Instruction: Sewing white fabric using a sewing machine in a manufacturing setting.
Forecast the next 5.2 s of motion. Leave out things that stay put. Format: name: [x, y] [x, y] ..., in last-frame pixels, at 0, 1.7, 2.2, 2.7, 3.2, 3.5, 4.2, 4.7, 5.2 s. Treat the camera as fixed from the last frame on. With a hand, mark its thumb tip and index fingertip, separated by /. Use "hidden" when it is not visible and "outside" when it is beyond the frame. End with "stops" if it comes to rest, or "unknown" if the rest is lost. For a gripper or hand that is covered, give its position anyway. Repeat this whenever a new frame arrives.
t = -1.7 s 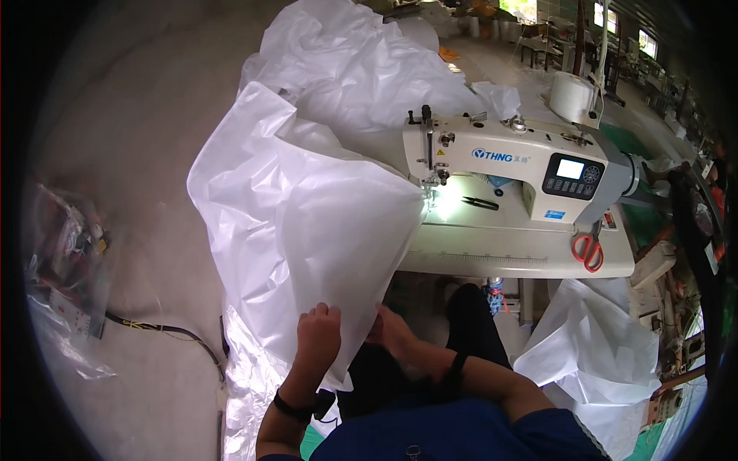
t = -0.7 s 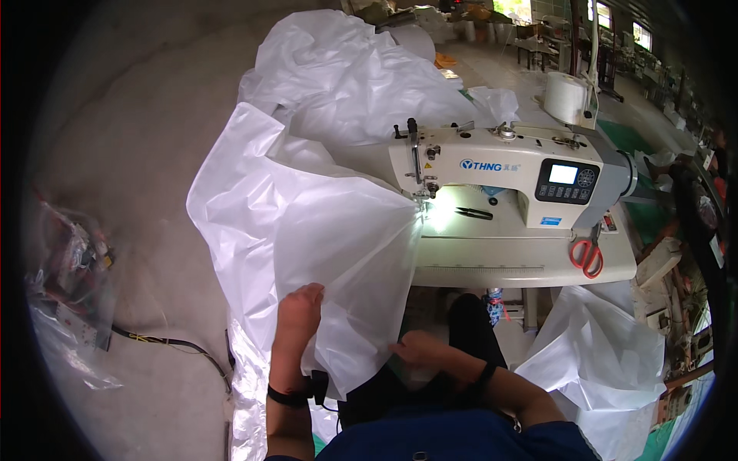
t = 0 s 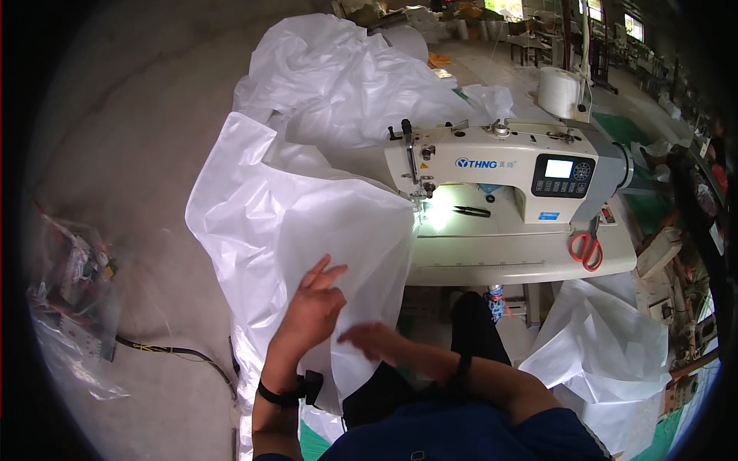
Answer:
large white woven fabric bag: [303, 251] [318, 249] [316, 249] [313, 252] [313, 253] [313, 254] [310, 257] [308, 248] [311, 230]
left hand: [339, 303]/[338, 306] [424, 332]/[416, 334] [431, 336]/[424, 333] [424, 339]/[416, 339] [411, 326]/[407, 328] [409, 325]/[402, 327] [420, 329]/[413, 329] [402, 321]/[398, 319] [331, 262]/[321, 248]
right hand: [351, 338]/[343, 342] [423, 225]/[434, 219] [421, 222]/[428, 219] [419, 231]/[423, 224] [423, 267]/[421, 265] [385, 355]/[380, 359] [418, 268]/[426, 257] [420, 279]/[429, 256] [419, 241]/[424, 224]

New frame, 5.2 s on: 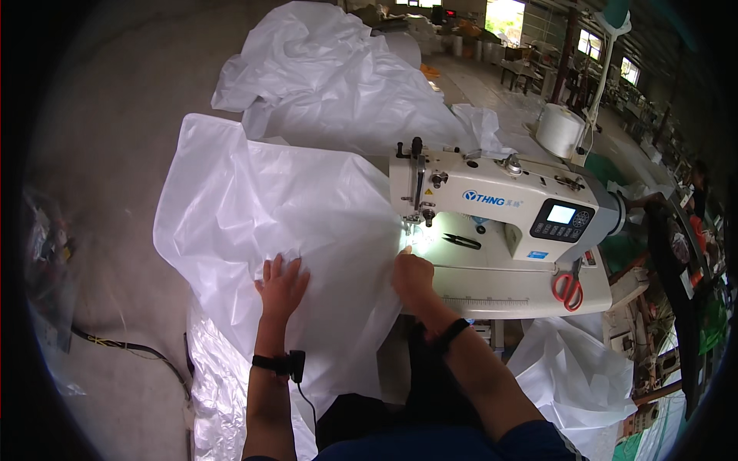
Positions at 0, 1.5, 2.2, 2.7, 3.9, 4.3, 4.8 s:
large white woven fabric bag: [288, 240] [294, 193] [277, 255] [292, 254] [270, 277] [281, 269] [273, 282]
left hand: [307, 278]/[297, 261] [267, 244]/[274, 228] [247, 274]/[246, 263] [269, 269]/[269, 260] [289, 285]/[291, 269] [312, 298]/[290, 257] [294, 374]/[283, 362]
right hand: [403, 266]/[411, 247] [279, 264]/[282, 246] [320, 386]/[315, 388] [362, 354]/[370, 344] [340, 304]/[339, 307] [336, 441]/[338, 432] [286, 332]/[287, 303]

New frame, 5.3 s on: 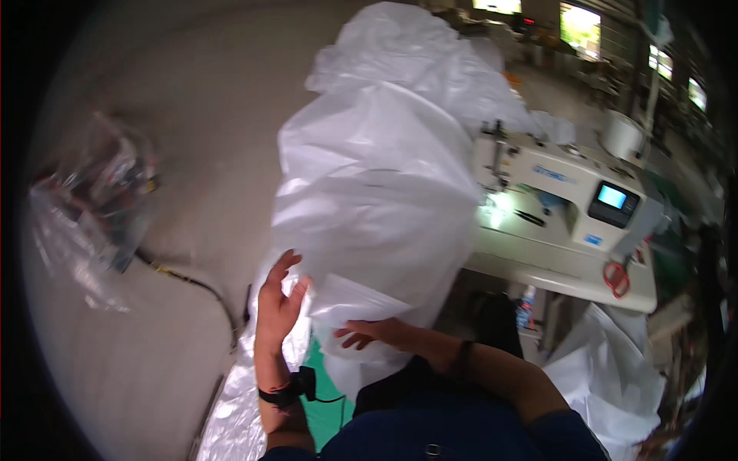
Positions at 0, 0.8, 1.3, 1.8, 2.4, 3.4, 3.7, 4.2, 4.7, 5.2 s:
large white woven fabric bag: [371, 225] [382, 221] [378, 222] [374, 227] [374, 225] [390, 212] [389, 205] [392, 195] [396, 192] [393, 189]
left hand: [312, 287]/[298, 262] [393, 315]/[395, 316] [401, 331]/[393, 324] [395, 341]/[398, 329] [403, 352]/[397, 346] [438, 380]/[429, 379] [437, 357]/[430, 357] [450, 320]/[444, 321] [449, 285]/[448, 281] [403, 215]/[399, 202]
right hand: [348, 322]/[338, 328] [417, 306]/[415, 310] [365, 382]/[362, 379] [385, 353]/[388, 356] [390, 392]/[382, 387] [473, 239]/[478, 232] [469, 261]/[480, 243] [468, 264]/[480, 245] [469, 268]/[481, 247] [475, 239]/[485, 225]

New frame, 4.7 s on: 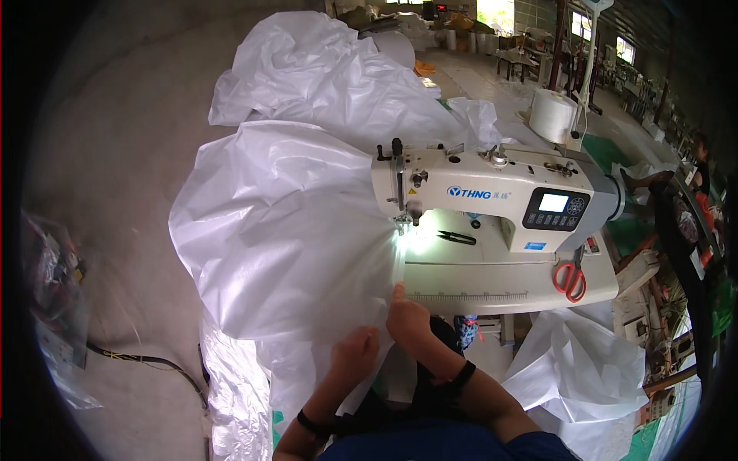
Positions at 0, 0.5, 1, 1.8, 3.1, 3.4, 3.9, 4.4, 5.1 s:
large white woven fabric bag: [294, 248] [293, 240] [289, 236] [295, 244] [297, 270] [296, 266] [303, 255] stops
left hand: [374, 341]/[373, 335] [311, 266]/[305, 251] [317, 252]/[307, 237] [302, 250]/[296, 237] [307, 299]/[298, 285] [250, 295]/[241, 294] [319, 273]/[305, 255] [390, 338]/[385, 336] [392, 284]/[391, 281]
right hand: [395, 312]/[405, 284] [397, 274]/[406, 255] [381, 307]/[386, 303] [385, 362]/[384, 366] [353, 433]/[332, 423] [406, 416]/[384, 398] [399, 336]/[393, 343] [401, 339]/[399, 345] [403, 335]/[402, 326]

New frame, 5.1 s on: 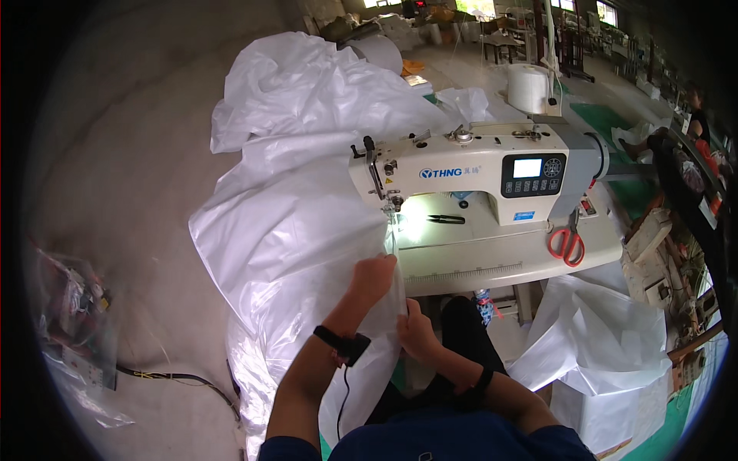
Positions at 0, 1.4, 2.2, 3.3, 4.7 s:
left hand: [389, 270]/[388, 269] [363, 284]/[355, 273] [317, 247]/[310, 235] [310, 260]/[299, 246] [406, 340]/[403, 340]
right hand: [401, 316]/[402, 309] [403, 276]/[408, 262] [396, 255]/[401, 235] [396, 371]/[394, 378] [407, 304]/[412, 290]

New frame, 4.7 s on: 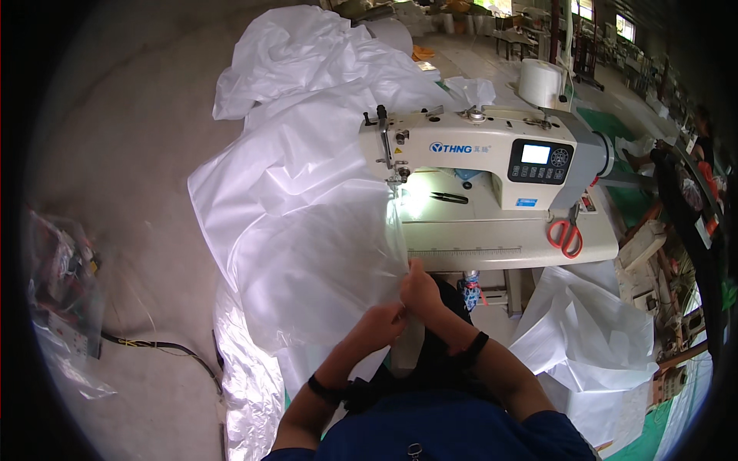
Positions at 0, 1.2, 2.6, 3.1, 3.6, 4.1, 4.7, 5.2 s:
large white woven fabric bag: [306, 225] [303, 197] [297, 251] [296, 244] [314, 232] [322, 243] [313, 228] [317, 221]
left hand: [401, 315]/[398, 315] [304, 213]/[295, 202] [235, 371]/[230, 372] [295, 311]/[287, 303] [396, 367]/[395, 371] [325, 305]/[329, 304] [294, 293]/[300, 296] [299, 258]/[286, 244]
right hand: [404, 279]/[410, 265] [396, 223]/[401, 209] [504, 268]/[506, 258] [432, 321]/[437, 304] [421, 327]/[414, 328] [448, 304]/[449, 292] [405, 225]/[408, 228] [463, 340]/[466, 332]

